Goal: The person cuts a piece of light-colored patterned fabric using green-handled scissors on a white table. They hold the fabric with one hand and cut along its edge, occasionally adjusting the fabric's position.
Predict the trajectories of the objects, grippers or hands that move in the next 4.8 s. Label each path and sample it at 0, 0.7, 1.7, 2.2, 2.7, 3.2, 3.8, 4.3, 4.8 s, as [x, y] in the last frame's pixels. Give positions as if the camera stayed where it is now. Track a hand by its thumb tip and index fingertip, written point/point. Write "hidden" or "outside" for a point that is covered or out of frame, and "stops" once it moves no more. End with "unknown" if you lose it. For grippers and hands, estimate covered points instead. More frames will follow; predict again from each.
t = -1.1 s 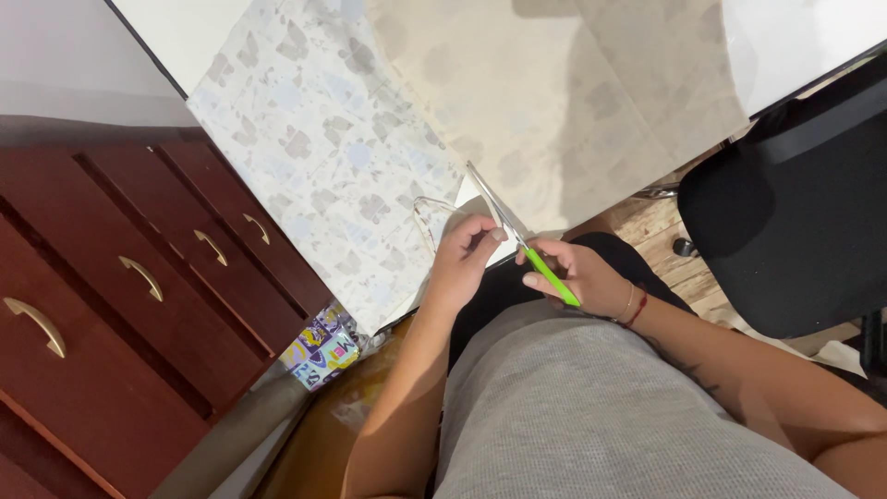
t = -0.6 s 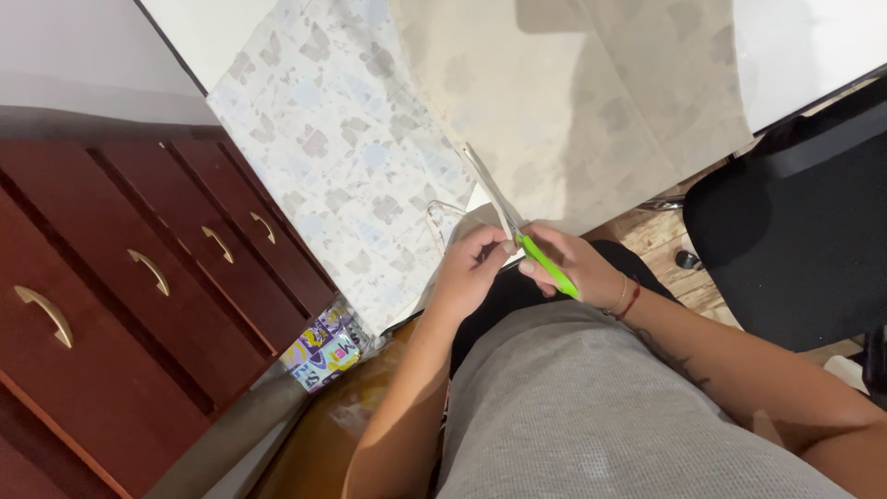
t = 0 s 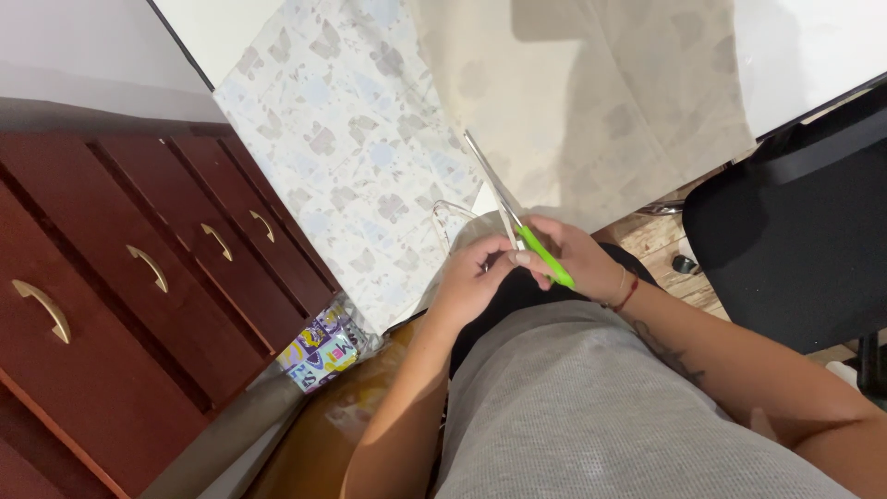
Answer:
green-handled scissors: [516, 223] [510, 213] [501, 190] [639, 215] [744, 48] [692, 159] [542, 163] [531, 161] [520, 147]
thin fabric strip: [485, 230] [484, 226] [480, 233] [434, 220] [481, 158] [494, 157] [440, 200] [436, 203] [429, 205]
left hand: [525, 250]/[522, 252] [517, 253]/[517, 252] [519, 267]/[517, 264] [392, 189]/[397, 218] [494, 136]/[503, 144] [476, 83]/[454, 56] [511, 143]/[515, 144] [510, 147]/[513, 149] [506, 151]/[513, 155]
right hand: [511, 255]/[504, 238] [506, 247]/[500, 234] [490, 219]/[494, 214] [629, 227]/[618, 223] [741, 80]/[758, 38] [671, 187]/[660, 158] [537, 195]/[541, 201] [523, 190]/[535, 199] [509, 177]/[517, 182]

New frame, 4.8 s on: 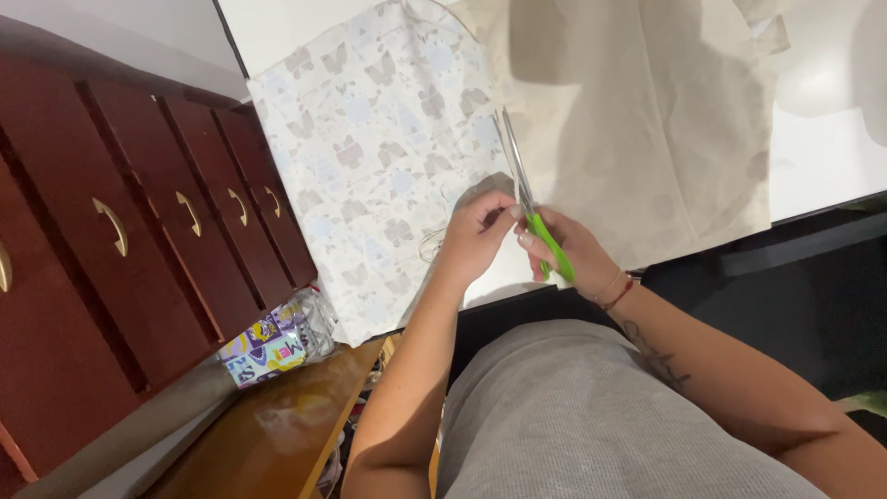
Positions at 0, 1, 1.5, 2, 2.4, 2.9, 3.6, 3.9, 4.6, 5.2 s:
green-handled scissors: [529, 208] [517, 210] [543, 235] [504, 179] [500, 179] [495, 174] [490, 162] [485, 186] [720, 172] [783, 175]
light patterned fabric: [381, 164] [373, 158] [369, 156] [363, 153] [360, 154] [355, 151] [354, 152] [353, 155] [387, 174] [387, 174]
thin fabric strip: [435, 238] [456, 230] [453, 253] [451, 255] [450, 256] [444, 253] [446, 250] [449, 212] [452, 235] hidden
beige fabric: [635, 108] [635, 108] [635, 108] [635, 108] [635, 108] [635, 108] [635, 108] [635, 108] [635, 108] [702, 16]
left hand: [518, 209]/[522, 213] [452, 191]/[464, 194] [492, 153]/[491, 155] [492, 158]/[495, 165] [490, 158]/[492, 168] [482, 158]/[485, 168] [480, 160]/[485, 170] [456, 150]/[463, 153] [423, 305]/[432, 326] [512, 12]/outside
right hand: [516, 233]/[519, 237] [509, 232]/[500, 239] [539, 258]/[534, 269] [487, 195]/[487, 205] [486, 198]/[487, 211] [479, 195]/[479, 201] [472, 170]/[471, 195] [470, 203]/[466, 214] [718, 197]/[730, 165] [778, 204]/[799, 168]

